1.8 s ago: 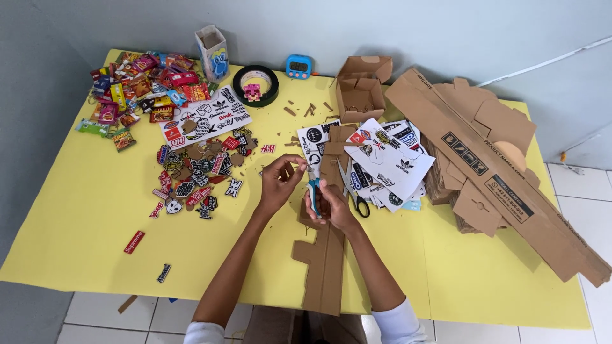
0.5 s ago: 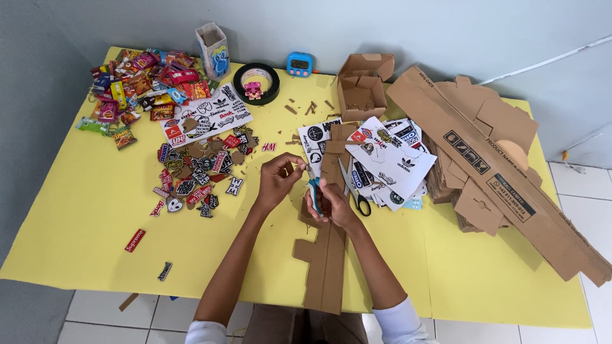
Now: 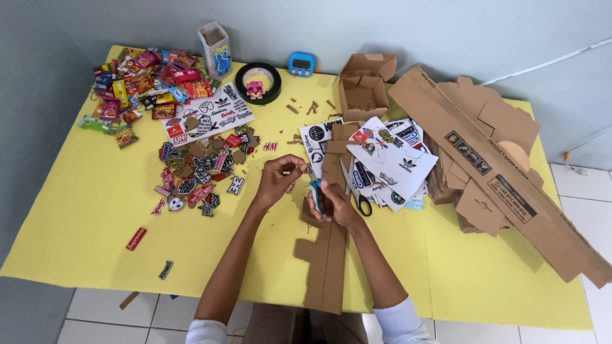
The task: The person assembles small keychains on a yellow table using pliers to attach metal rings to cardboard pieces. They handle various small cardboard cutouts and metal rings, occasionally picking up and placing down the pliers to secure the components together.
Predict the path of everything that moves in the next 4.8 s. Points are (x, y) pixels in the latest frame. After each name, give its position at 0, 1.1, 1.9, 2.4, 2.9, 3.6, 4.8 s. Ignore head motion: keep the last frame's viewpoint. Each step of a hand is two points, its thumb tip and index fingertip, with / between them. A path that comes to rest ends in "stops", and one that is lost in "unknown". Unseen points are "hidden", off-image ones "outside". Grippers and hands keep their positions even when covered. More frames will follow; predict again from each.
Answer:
small metal ring: (308, 168) (307, 172) (306, 177) (304, 180) (303, 183) (306, 172) (321, 172)
left hand: (306, 168)/(306, 168) (304, 172)/(305, 172) (305, 176)/(305, 176) (303, 178)/(304, 179) (302, 181)/(303, 182) (304, 172)/(305, 173) (316, 176)/(318, 171)
right hand: (323, 179)/(310, 208) (319, 182)/(312, 213) (320, 185)/(315, 216) (319, 188)/(316, 218) (317, 189)/(316, 220) (319, 183)/(311, 213) (326, 171)/(324, 172)

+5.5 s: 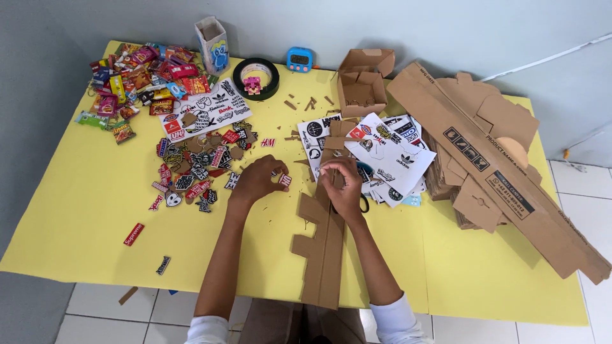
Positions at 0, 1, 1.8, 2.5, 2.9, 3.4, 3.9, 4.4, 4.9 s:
red and white logo cardboard cutout: (285, 180) (316, 165) (319, 162) (319, 144) (336, 118) (336, 123) (340, 130) stops
left hand: (282, 190)/(285, 176) (314, 165)/(308, 160) (316, 169)/(312, 156) (319, 150)/(312, 147) (336, 125)/(332, 107) (332, 132)/(328, 113) (337, 141)/(330, 121) (332, 136)/(328, 129) (337, 135)/(331, 127)
right hand: (323, 170)/(321, 169) (318, 174)/(317, 172) (321, 170)/(321, 168) (327, 156)/(325, 154) (344, 130)/(345, 126) (344, 136)/(345, 132) (349, 141)/(350, 138) (346, 144)/(347, 144) (353, 144)/(353, 143)

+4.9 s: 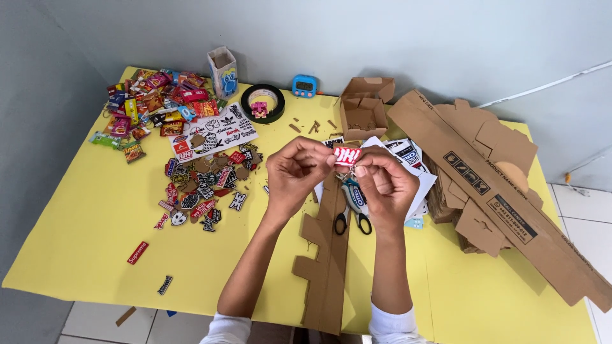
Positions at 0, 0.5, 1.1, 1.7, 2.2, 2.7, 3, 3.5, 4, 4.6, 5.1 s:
red and white logo cardboard cutout: (346, 156) (293, 154) (319, 156) (316, 156) (314, 164) (313, 164) (313, 165) (311, 166) (312, 164) (312, 165) (294, 160)
small metal ring: hidden hidden (326, 154) (323, 156) (330, 161) (345, 166) (341, 168) (338, 181) (339, 177) (340, 177) (336, 174)
left hand: (341, 157)/(335, 150) (291, 129)/(301, 135) (322, 160)/(322, 153) (319, 161)/(319, 156) (319, 167)/(320, 160) (320, 168)/(321, 161) (320, 169)/(321, 164) (319, 168)/(320, 164) (318, 169)/(320, 164) (319, 168)/(320, 165) (295, 152)/(295, 158)
right hand: (356, 166)/(356, 165) (344, 153)/(341, 150) (330, 155)/(329, 154) (325, 158)/(324, 157) (334, 162)/(334, 160) (350, 168)/(350, 165) (344, 170)/(345, 167) (342, 183)/(344, 180) (344, 183)/(348, 180) (345, 181)/(347, 180) (337, 170)/(337, 167)

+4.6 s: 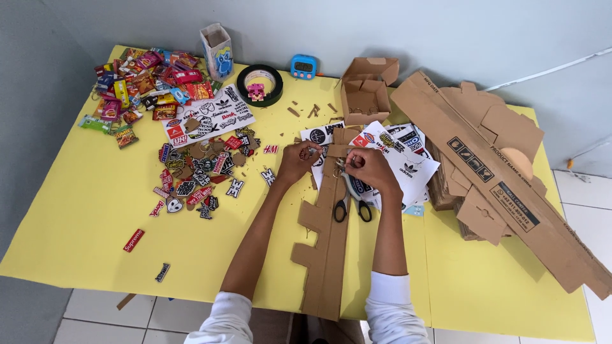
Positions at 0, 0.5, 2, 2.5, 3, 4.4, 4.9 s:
red and white logo cardboard cutout: (312, 151) (293, 146) (270, 138) (294, 140) (308, 160) stops
left hand: (319, 154)/(320, 151) (294, 138)/(295, 144) (265, 137)/(266, 135) (295, 139)/(290, 135) (309, 159)/(305, 156) (308, 160)/(309, 156) (309, 162)/(311, 157)
right hand: (346, 168)/(349, 167) (338, 157)/(338, 153) (268, 95)/(269, 93) (313, 134)/(314, 133) (318, 164)/(318, 163) (309, 163)/(310, 171) (310, 164)/(310, 171)

